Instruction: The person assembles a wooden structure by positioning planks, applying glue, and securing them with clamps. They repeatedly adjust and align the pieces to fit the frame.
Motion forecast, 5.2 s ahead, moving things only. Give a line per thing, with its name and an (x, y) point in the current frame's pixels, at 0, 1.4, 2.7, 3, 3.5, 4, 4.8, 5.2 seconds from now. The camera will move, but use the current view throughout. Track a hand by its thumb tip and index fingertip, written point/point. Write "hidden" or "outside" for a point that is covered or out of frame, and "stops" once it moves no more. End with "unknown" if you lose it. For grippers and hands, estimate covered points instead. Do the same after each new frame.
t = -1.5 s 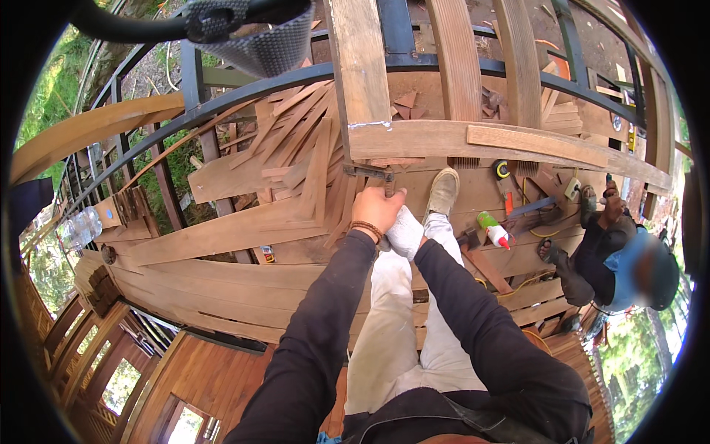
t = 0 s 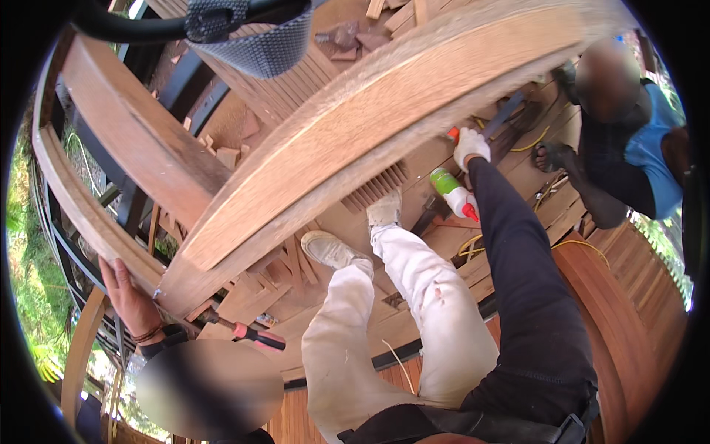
try square with orange handle and steel blade: (488, 122) (175, 235) (83, 162) (55, 102) (144, 158) (124, 172) (141, 192) (140, 187)
left hand: (113, 262)/(107, 249) (164, 215)/(162, 204) (169, 217)/(169, 210) (174, 217)/(172, 212) (171, 217)/(171, 210) (172, 213)/(171, 206) (174, 211)/(175, 205) (170, 212)/(170, 207)
right hand: (459, 145)/(462, 137) (157, 218)/(172, 180) (89, 147)/(103, 124) (84, 131)/(73, 119) (190, 210)/(188, 176) (182, 225)/(182, 206) (199, 213)/(206, 200) (198, 208)/(206, 199)

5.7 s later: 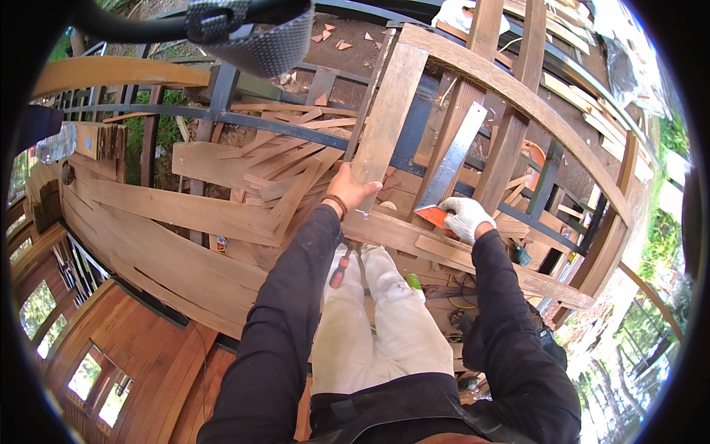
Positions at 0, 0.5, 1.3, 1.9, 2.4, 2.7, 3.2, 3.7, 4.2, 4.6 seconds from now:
left hand: (378, 186)/(355, 167) (383, 188)/(357, 170) (388, 189)/(361, 173) (323, 192)/(318, 183) (319, 234)/(318, 230) (310, 216)/(309, 212) (306, 191)/(304, 189) (307, 289)/(306, 286) (316, 154)/(326, 153) (331, 177)/(340, 174)
right hand: (448, 217)/(442, 209) (448, 201)/(453, 194) (396, 91)/(402, 110) (411, 135)/(426, 132) (374, 295)/(379, 290) (380, 305)/(382, 301) (380, 330)/(379, 329) (375, 324)/(375, 326) (379, 285)/(381, 287) (391, 282)/(392, 282)

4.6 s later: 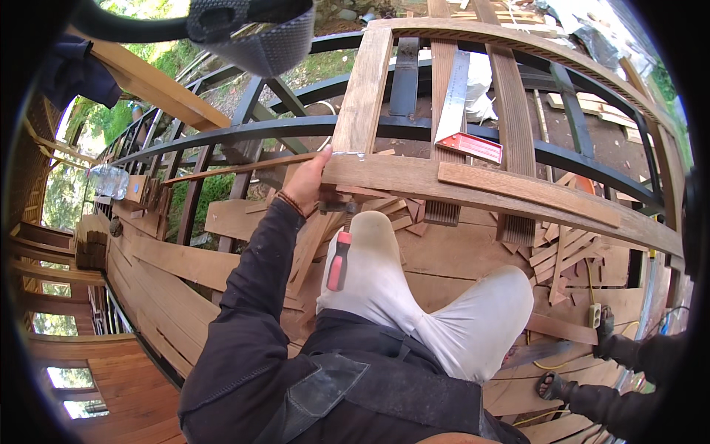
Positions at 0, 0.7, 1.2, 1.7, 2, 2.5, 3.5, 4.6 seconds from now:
black hatchet: hidden (485, 412) (507, 288) (397, 109) (386, 118) (378, 125) (373, 130) (499, 105)
left hand: (324, 148)/(341, 159) (342, 162)/(356, 164) (356, 164)/(368, 164) (371, 165)/(373, 163) (369, 168)/(370, 163) (369, 167)/(371, 165) (370, 174)/(369, 166) (339, 176)/(337, 169)
right hand: (450, 356)/(451, 359) (480, 398)/(490, 402) (480, 294)/(493, 284) (393, 138)/(391, 115) (392, 140)/(387, 118) (389, 140)/(380, 120) (377, 129)/(375, 111) (491, 147)/(497, 99)

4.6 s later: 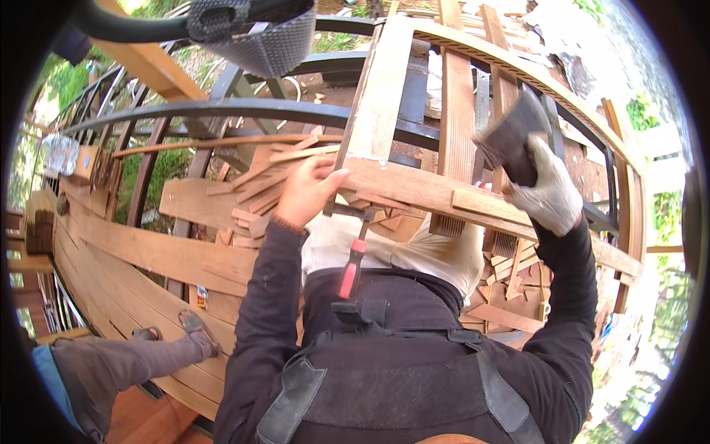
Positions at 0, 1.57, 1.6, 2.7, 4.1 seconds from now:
black hatchet: (519, 144) (465, 124) (456, 106) outside (517, 315)
left hand: (345, 174)/(336, 164) (376, 185)/(356, 159) (375, 185)/(358, 161) (377, 186)/(348, 163) (340, 174)/(330, 160)
right hand: (509, 180)/(522, 142) (499, 168)/(494, 146) (493, 145)/(486, 123) outside (499, 309)/(506, 309)

